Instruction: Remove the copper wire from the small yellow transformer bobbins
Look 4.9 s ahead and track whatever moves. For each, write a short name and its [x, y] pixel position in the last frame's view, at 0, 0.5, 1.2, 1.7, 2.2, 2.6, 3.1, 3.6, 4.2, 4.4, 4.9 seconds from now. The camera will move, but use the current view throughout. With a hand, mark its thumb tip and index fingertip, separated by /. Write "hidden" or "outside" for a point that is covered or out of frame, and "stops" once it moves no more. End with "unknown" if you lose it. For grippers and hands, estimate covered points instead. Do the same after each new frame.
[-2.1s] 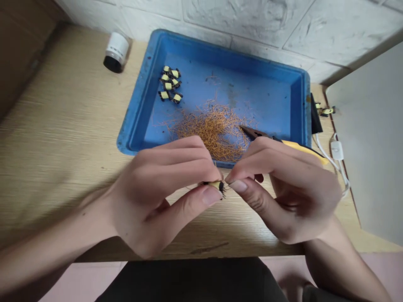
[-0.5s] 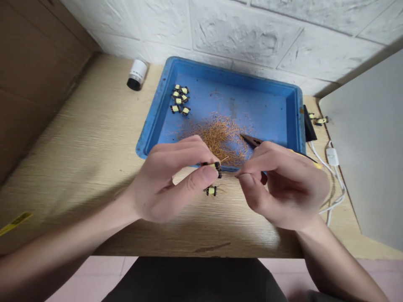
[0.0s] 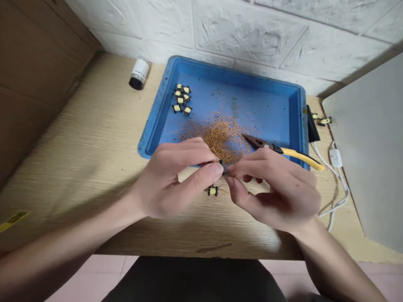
left hand: [218, 166]/[210, 186] [220, 163]/[206, 194] [218, 159]/[217, 176] [218, 161]/[219, 176] [219, 163]/[218, 178] [221, 166]/[217, 185] [220, 165]/[213, 185] [222, 169]/[220, 185] [219, 166]/[213, 187] [220, 168]/[211, 189] [220, 167]/[214, 186]
right hand: [231, 174]/[227, 182] [228, 184]/[224, 183] [230, 178]/[224, 179] [231, 172]/[226, 178] [234, 173]/[228, 181] [233, 172]/[232, 182] [234, 174]/[232, 191] [234, 167]/[229, 176] [240, 174]/[236, 171] [234, 175]/[226, 178] [233, 173]/[223, 180]

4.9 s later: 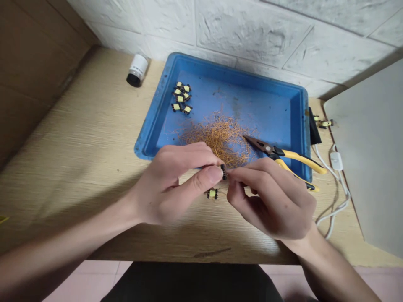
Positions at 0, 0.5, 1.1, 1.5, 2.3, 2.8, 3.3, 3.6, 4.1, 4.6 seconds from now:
left hand: [222, 170]/[215, 190] [222, 170]/[223, 184] [220, 171]/[205, 201] [224, 172]/[199, 200] [220, 169]/[208, 200] [221, 172]/[204, 199] [218, 168]/[215, 196] [217, 170]/[210, 197] [217, 171]/[203, 201] [222, 168]/[216, 192]
right hand: [235, 176]/[224, 183] [226, 180]/[225, 183] [232, 178]/[223, 192] [229, 188]/[227, 184] [238, 183]/[229, 182] [239, 175]/[227, 184] [239, 181]/[227, 185] [232, 182]/[224, 186] [234, 183]/[226, 191] [232, 181]/[229, 189]

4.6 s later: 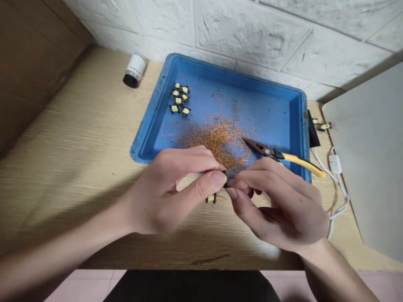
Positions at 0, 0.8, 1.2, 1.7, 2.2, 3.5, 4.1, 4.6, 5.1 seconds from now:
small yellow and black transformer bobbin: [224, 177] [222, 176] [223, 177] [224, 183] [223, 177] [224, 186] [225, 179] [220, 173] [219, 173]
left hand: [221, 172]/[215, 197] [220, 170]/[212, 196] [222, 173]/[214, 198] [224, 179]/[215, 202] [219, 171]/[208, 202] [223, 176]/[203, 210] [221, 173]/[219, 201] [218, 168]/[224, 188] [223, 168]/[221, 189]
right hand: [232, 186]/[229, 194] [237, 183]/[230, 194] [236, 185]/[231, 193] [234, 188]/[241, 207] [231, 188]/[230, 191] unknown

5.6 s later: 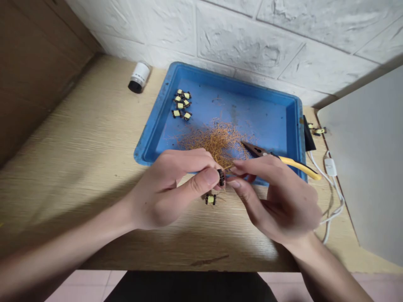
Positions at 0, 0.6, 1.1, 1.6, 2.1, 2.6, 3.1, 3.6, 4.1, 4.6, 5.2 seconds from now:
small yellow and black transformer bobbin: [220, 177] [222, 178] [219, 179] [221, 182] [220, 182] [222, 186] [225, 189] [226, 189] [224, 190] [223, 194] [222, 185]
left hand: [219, 171]/[218, 194] [221, 171]/[218, 199] [218, 170]/[212, 200] [221, 172]/[212, 201] [221, 172]/[206, 202] [223, 177]/[206, 205] [226, 181]/[214, 206] [226, 186]/[216, 206] [225, 185]/[224, 198] [230, 189]/[221, 202] [223, 180]/[211, 205]
right hand: [232, 181]/[227, 177] [245, 183]/[227, 188] [233, 189]/[221, 188] [237, 190]/[226, 197] [238, 187]/[227, 195] [233, 187]/[231, 200] [232, 193]/[241, 205] [233, 195]/[246, 206] [228, 194]/[237, 206] [224, 199]/[240, 209] [226, 191]/[229, 194]

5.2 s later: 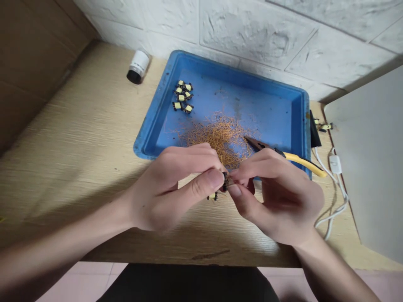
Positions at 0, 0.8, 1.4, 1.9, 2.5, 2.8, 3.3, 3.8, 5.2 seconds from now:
small yellow and black transformer bobbin: [224, 180] [224, 185] [227, 170] [228, 168] [228, 163] [225, 163] [222, 164] [220, 164] [221, 171]
left hand: [225, 175]/[213, 200] [226, 175]/[209, 203] [226, 163]/[224, 181] [227, 162]/[225, 177] [235, 166]/[229, 169] [220, 163]/[226, 171] [216, 161]/[218, 175] [213, 163]/[216, 175] [214, 167]/[217, 181]
right hand: [228, 186]/[232, 189] [232, 187]/[232, 204] [232, 183]/[231, 186] [229, 179]/[232, 182] [230, 175]/[236, 179] [229, 176]/[235, 177] [236, 175]/[236, 185] [237, 177]/[238, 185] [234, 180]/[242, 195]

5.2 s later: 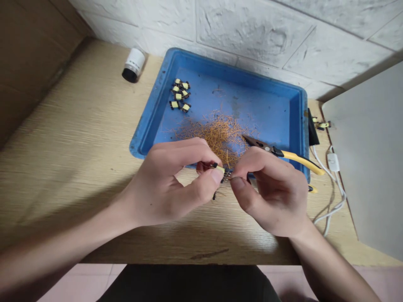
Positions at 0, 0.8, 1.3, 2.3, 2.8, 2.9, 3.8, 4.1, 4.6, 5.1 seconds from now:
small yellow and black transformer bobbin: [219, 170] [220, 172] [222, 174] [214, 167] [224, 162] [225, 161] [223, 159] [221, 164] stops
left hand: [212, 167]/[215, 181] [213, 169]/[220, 183] [216, 171]/[221, 185] [212, 166]/[209, 182] [226, 164]/[220, 173] [231, 162]/[220, 171] [224, 163]/[225, 164] [222, 168]/[222, 170] [221, 164]/[223, 169] [220, 158]/[219, 166]
right hand: [232, 180]/[240, 195] [227, 178]/[237, 189] [226, 176]/[238, 187] [238, 158]/[241, 168] [228, 169]/[227, 172] [228, 169]/[229, 173] [231, 166]/[233, 171] [233, 165]/[239, 167] [236, 163]/[242, 172] [242, 154]/[245, 157]

